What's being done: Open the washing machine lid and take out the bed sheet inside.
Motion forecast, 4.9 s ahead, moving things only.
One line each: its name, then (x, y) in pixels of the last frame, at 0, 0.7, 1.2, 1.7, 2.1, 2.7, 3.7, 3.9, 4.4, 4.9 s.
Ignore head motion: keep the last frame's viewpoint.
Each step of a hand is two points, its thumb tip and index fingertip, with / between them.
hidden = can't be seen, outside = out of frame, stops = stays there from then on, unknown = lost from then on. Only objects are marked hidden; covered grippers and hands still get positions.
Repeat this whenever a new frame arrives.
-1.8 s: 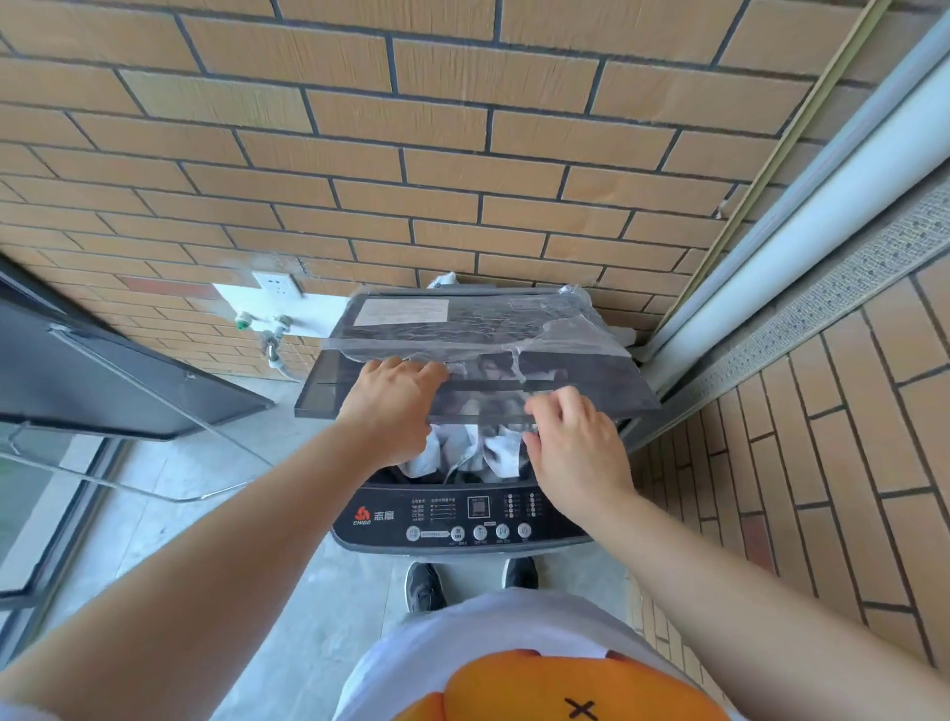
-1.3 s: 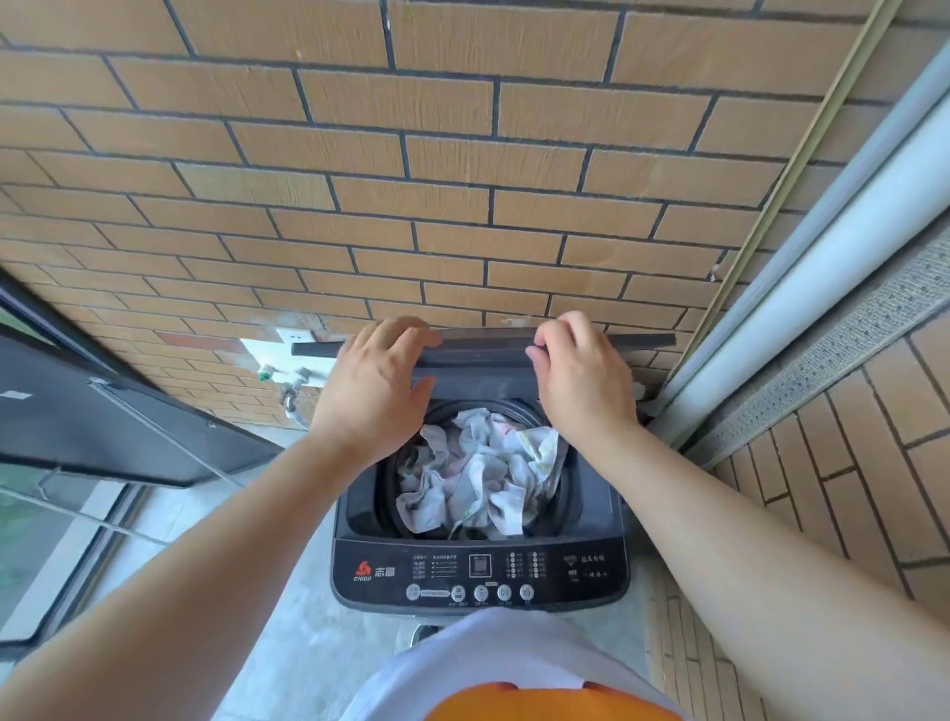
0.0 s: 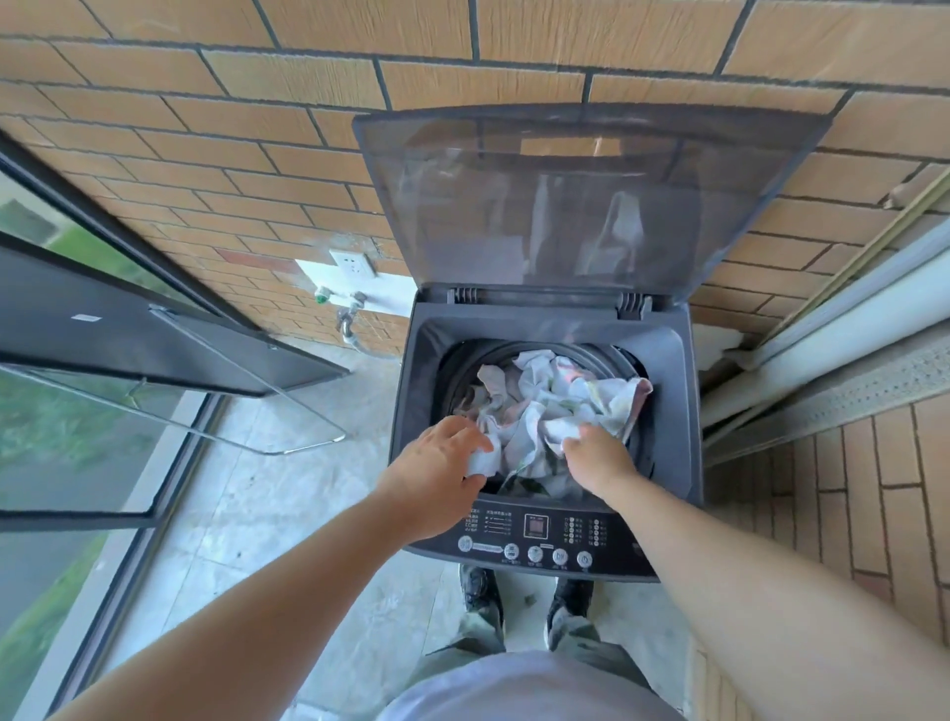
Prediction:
white floral bed sheet: (546, 419) (610, 363) (637, 382) (645, 375) (649, 413) (611, 418) (656, 445) (685, 433) (743, 442) (685, 398)
left hand: (480, 469)/(490, 442) (549, 358)/(544, 320) (559, 336)/(549, 307) (531, 295)/(530, 323) (588, 210)/(573, 186) (538, 292)/(511, 312) (569, 245)/(593, 201) (563, 329)/(578, 280) (570, 381)/(588, 349) (536, 359)/(544, 375)
right hand: (575, 440)/(574, 444) (699, 121)/(682, 151) (692, 87)/(685, 108) (690, 264)/(743, 192) (597, 304)/(595, 327) (559, 369)/(582, 312) (599, 325)/(602, 326) (627, 286)/(630, 275) (629, 263)/(630, 271) (644, 242)/(646, 244)

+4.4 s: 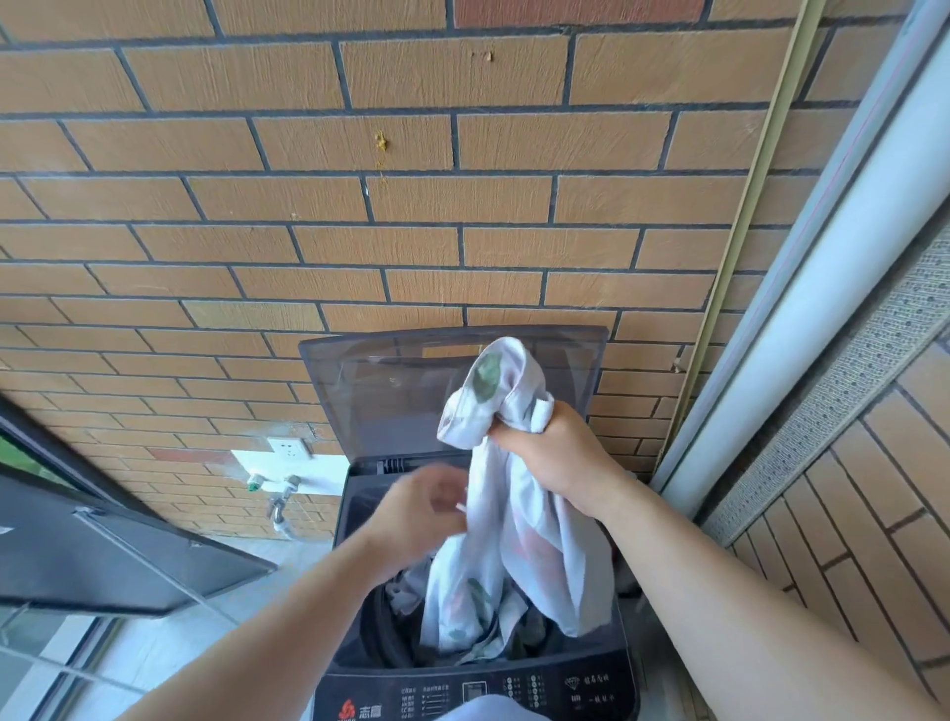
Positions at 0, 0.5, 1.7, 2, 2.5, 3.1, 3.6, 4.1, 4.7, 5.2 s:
white floral bed sheet: (512, 513) (509, 506) (466, 504) (460, 488) (446, 475) (488, 478) (505, 501) (506, 519) stops
left hand: (466, 520)/(476, 492) (443, 508)/(451, 521) (424, 420)/(449, 406) (407, 450)/(422, 406) (433, 432)/(442, 409) (429, 478)/(422, 481) (475, 491)/(464, 470) (475, 503)/(457, 481) (467, 484)/(455, 482) (420, 461)/(418, 467)
right hand: (481, 425)/(488, 431) (485, 413)/(490, 413) (462, 509)/(442, 464) (464, 480)/(451, 457) (446, 493)/(418, 415) (494, 458)/(498, 450) (501, 436)/(503, 423) (501, 452)/(497, 432) (503, 460)/(501, 445) (518, 453)/(513, 437)

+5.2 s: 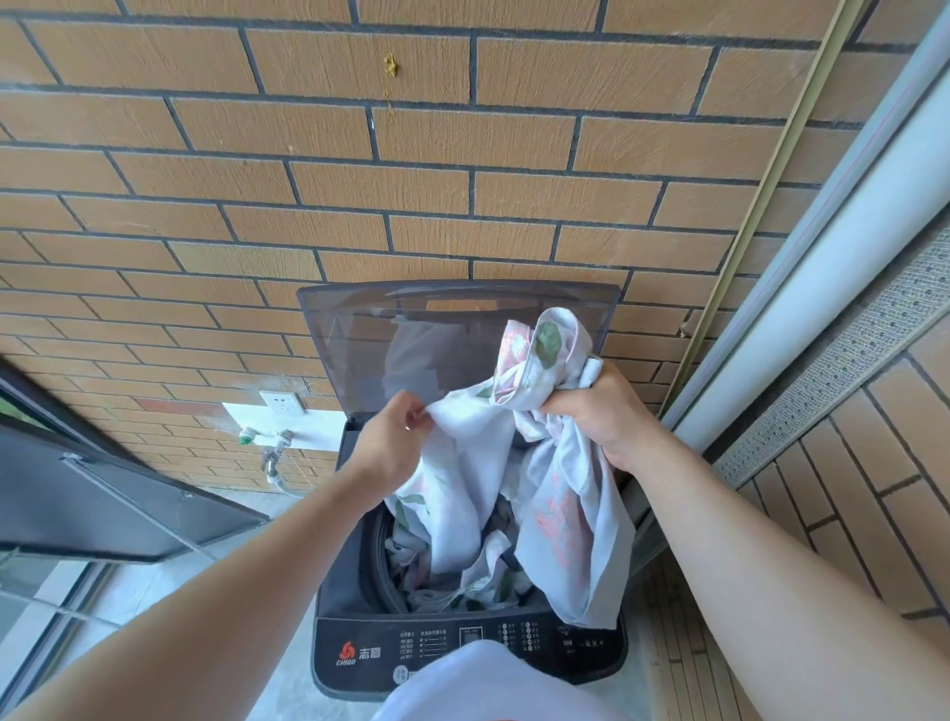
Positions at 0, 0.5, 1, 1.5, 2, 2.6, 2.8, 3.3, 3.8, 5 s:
white floral bed sheet: (512, 476) (495, 490) (506, 475) (501, 507) (504, 500) (497, 501) (491, 515) (503, 489) (495, 490) (485, 402)
left hand: (425, 416)/(423, 422) (513, 313)/(512, 317) (491, 491)/(472, 481) (484, 341)/(513, 327) (451, 423)/(467, 420) (457, 364)/(431, 373) (501, 392)/(492, 397) (405, 435)/(405, 428) (422, 437)/(463, 378) (480, 416)/(472, 340)
right hand: (530, 409)/(527, 393) (488, 432)/(479, 410) (517, 406)/(517, 382) (494, 486)/(461, 398) (498, 441)/(497, 417) (495, 489)/(469, 377) (465, 496)/(456, 457) (511, 466)/(490, 410) (488, 452)/(474, 400) (415, 253)/(434, 231)

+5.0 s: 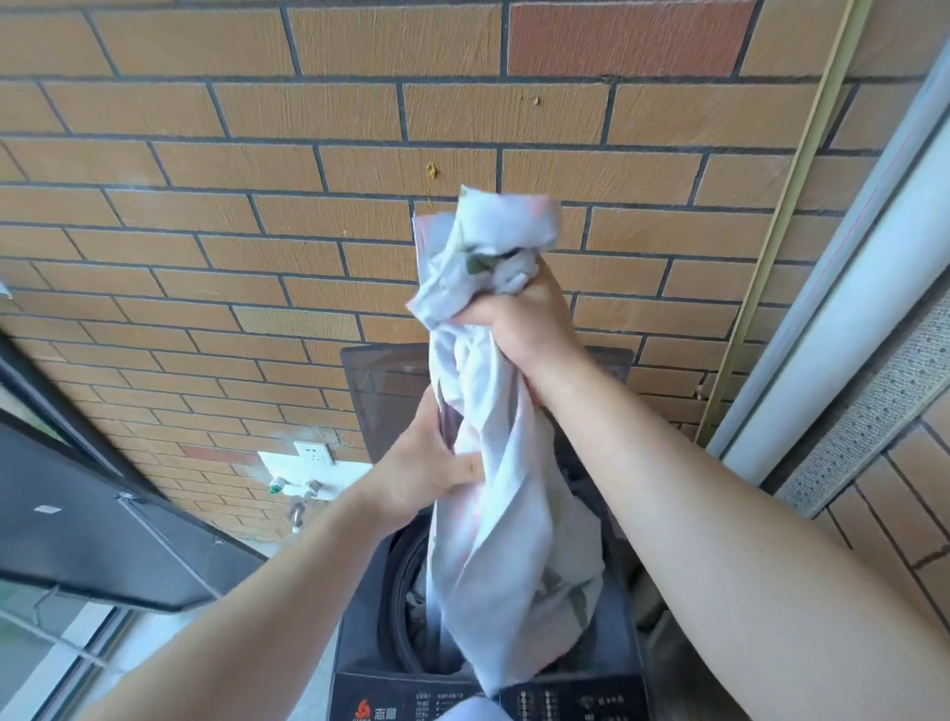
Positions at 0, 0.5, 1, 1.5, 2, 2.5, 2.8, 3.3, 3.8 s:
white floral bed sheet: (502, 453) (370, 458) (243, 522) (235, 528) (248, 537) (276, 545) (272, 554) (275, 521) (285, 517)
left hand: (497, 466)/(491, 398) (345, 360)/(329, 442) (360, 511)/(369, 512) (90, 441)/(203, 435) (163, 415)/(204, 411) (116, 412)/(188, 411) (102, 418)/(184, 409) (128, 381)/(206, 385) (122, 361)/(200, 379)
right hand: (444, 324)/(460, 305) (383, 549)/(376, 517) (117, 465)/(185, 390) (264, 546)/(274, 517) (294, 621)/(304, 536) (288, 574)/(292, 522) (277, 586)/(284, 489) (298, 549)/(305, 509) (307, 505)/(308, 486)

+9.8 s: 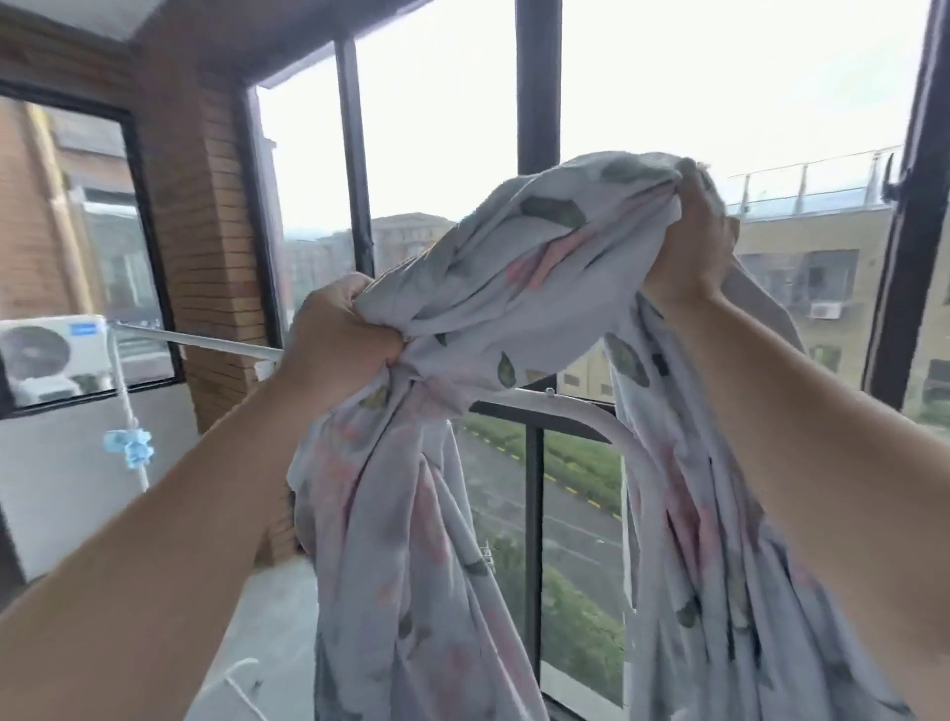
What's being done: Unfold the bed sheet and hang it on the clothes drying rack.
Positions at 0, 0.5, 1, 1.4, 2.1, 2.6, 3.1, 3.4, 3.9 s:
white floral bed sheet: (512, 334) (393, 448) (391, 532) (382, 541) (375, 542) (361, 560) (338, 493) (316, 475) (211, 455)
left hand: (393, 346)/(390, 326) (359, 401)/(334, 357) (327, 376)/(337, 384) (331, 381)/(333, 388) (324, 405)/(326, 407) (298, 408)/(310, 406) (256, 336)/(268, 329) (222, 326)/(232, 319) (131, 324)/(134, 330)
right hand: (651, 204)/(654, 193) (443, 357)/(435, 320) (473, 376)/(419, 364) (423, 356)/(435, 369) (373, 356)/(369, 336) (367, 376)/(362, 368) (331, 344)/(307, 351) (283, 305)/(293, 306) (194, 311)/(209, 311)

